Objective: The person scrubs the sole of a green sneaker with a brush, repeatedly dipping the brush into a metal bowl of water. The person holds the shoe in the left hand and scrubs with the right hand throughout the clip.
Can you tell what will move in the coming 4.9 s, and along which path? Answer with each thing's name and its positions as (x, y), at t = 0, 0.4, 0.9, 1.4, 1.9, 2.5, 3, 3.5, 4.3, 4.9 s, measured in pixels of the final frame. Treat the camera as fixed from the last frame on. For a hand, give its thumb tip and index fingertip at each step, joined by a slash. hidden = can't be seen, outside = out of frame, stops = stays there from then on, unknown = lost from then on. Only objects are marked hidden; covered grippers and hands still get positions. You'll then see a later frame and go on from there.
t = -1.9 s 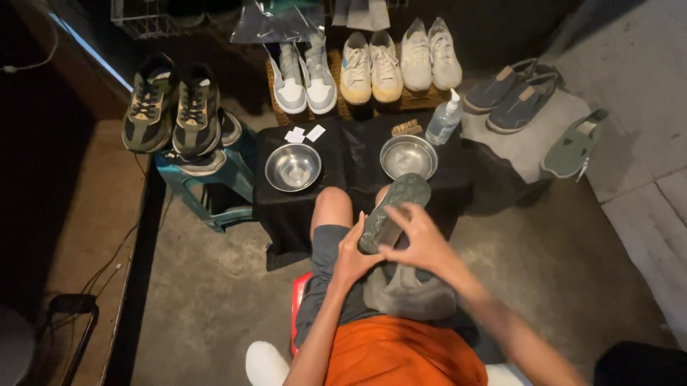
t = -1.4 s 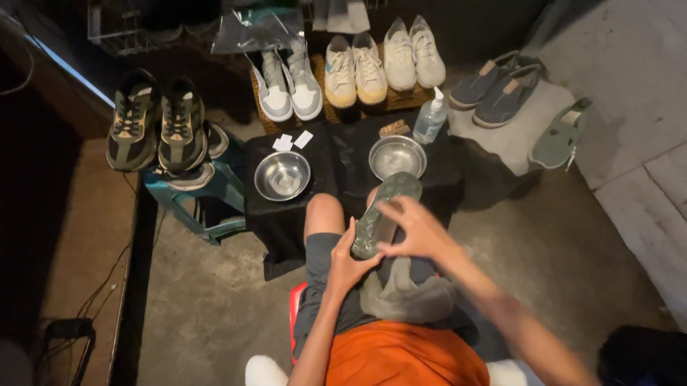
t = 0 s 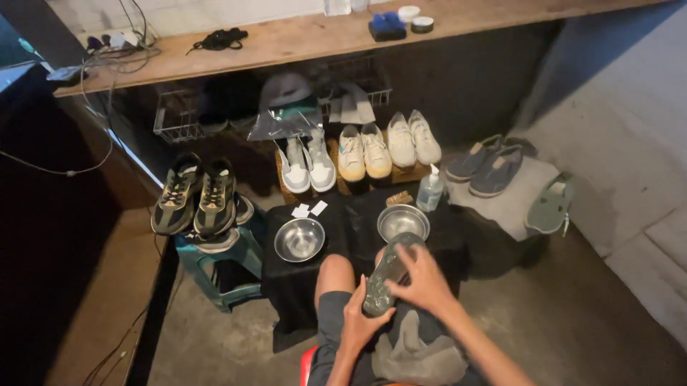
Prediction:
dark brown scrubbing brush: (399, 267) (408, 258) (397, 277) (386, 299) (393, 295) (411, 265) (397, 273) (387, 295) (391, 300) (414, 263)
right hand: (388, 284)/(398, 245) (398, 280)/(409, 241) (385, 296)/(393, 253) (378, 328)/(375, 277) (388, 320)/(382, 271) (400, 284)/(410, 247) (388, 293)/(393, 251) (379, 320)/(374, 271) (381, 326)/(376, 276) (406, 282)/(411, 242)

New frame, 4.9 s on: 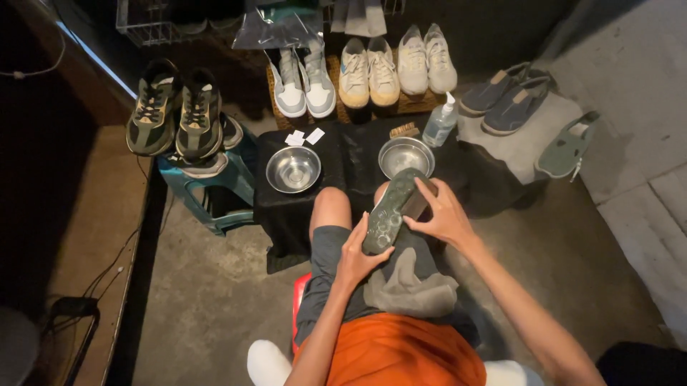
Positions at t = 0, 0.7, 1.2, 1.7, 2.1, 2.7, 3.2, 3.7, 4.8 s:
dark brown scrubbing brush: (416, 203) (389, 226) (405, 199) (379, 220) (370, 231) (393, 197) (370, 236) (391, 233) (387, 230)
left hand: (393, 250)/(366, 211) (387, 255)/(364, 213) (393, 251)/(359, 210) (392, 253)/(347, 210) (387, 251)/(344, 214) (394, 253)/(347, 211) (387, 253)/(347, 214) (392, 256)/(350, 209) (386, 255)/(362, 213)
right hand: (406, 222)/(415, 180) (381, 250)/(381, 201) (391, 213)/(407, 173) (369, 236)/(376, 190) (361, 255)/(360, 204) (378, 216)/(394, 176) (359, 260)/(358, 210) (385, 260)/(380, 212) (373, 253)/(379, 207)

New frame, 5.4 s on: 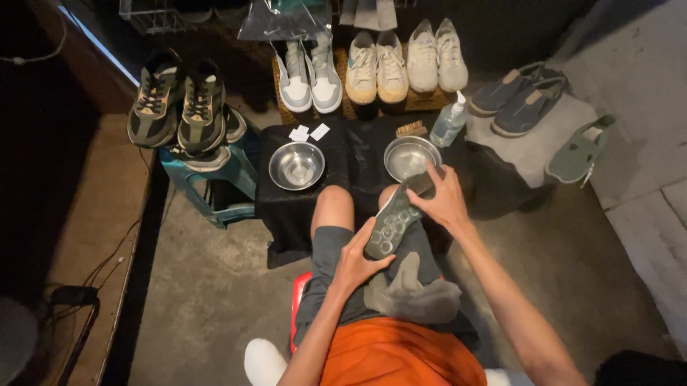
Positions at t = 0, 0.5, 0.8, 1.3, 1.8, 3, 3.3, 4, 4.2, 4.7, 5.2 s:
dark brown scrubbing brush: (422, 183) (407, 190) (417, 180) (397, 199) (397, 199) (416, 188) (406, 202) (400, 204) (421, 173) (391, 202) (397, 212)
right hand: (408, 194)/(426, 162) (393, 204)/(408, 171) (404, 191)/(423, 165) (383, 220)/(392, 178) (386, 219)/(390, 177) (400, 201)/(418, 174) (393, 218)/(403, 181) (390, 227)/(392, 184) (405, 184)/(425, 155) (382, 225)/(381, 180) (383, 231)/(391, 187)

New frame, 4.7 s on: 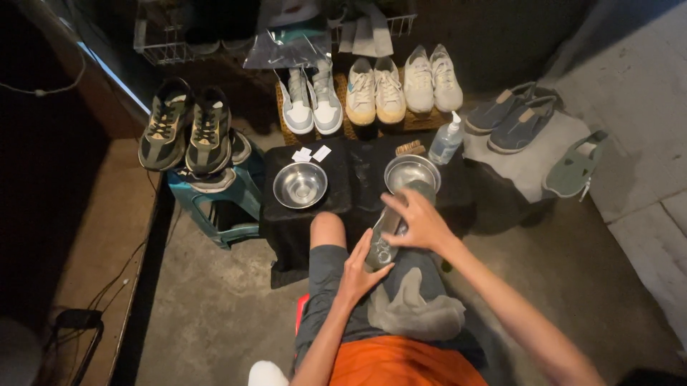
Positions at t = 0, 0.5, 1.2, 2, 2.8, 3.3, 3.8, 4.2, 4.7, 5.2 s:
dark brown scrubbing brush: (392, 219) (397, 228) (387, 251) (392, 248) (407, 231) (413, 211) (397, 237) (406, 230) (402, 235) (426, 206)
right hand: (383, 241)/(381, 197) (384, 247)/(391, 204) (372, 272)/(379, 230) (378, 264)/(389, 223) (389, 243)/(407, 205) (395, 225)/(416, 188) (384, 258)/(387, 215) (392, 246)/(404, 207) (390, 257)/(394, 214) (411, 221)/(421, 184)

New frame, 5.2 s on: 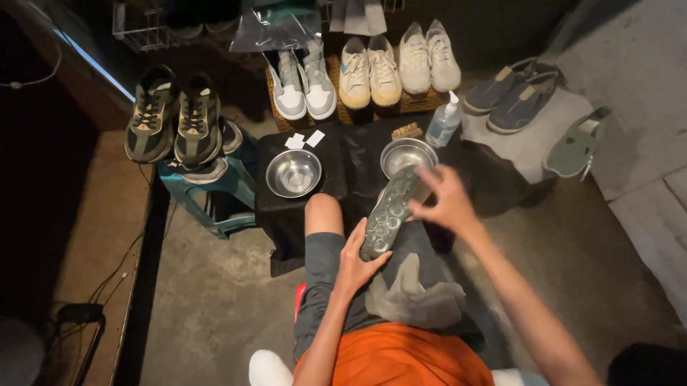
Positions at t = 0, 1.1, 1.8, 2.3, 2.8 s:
green shoe with patterned sole: (391, 212) (390, 204) (399, 200) (394, 204) (394, 203)
dark brown scrubbing brush: (423, 191) (411, 209) (422, 173) (407, 191) (399, 202)
left hand: (390, 256)/(365, 218) (396, 236)/(371, 201) (396, 235)/(382, 192) stops
right hand: (408, 207)/(417, 168) (398, 229)/(401, 187) (409, 184)/(426, 154) (393, 204)/(409, 168) (385, 224)/(392, 181)

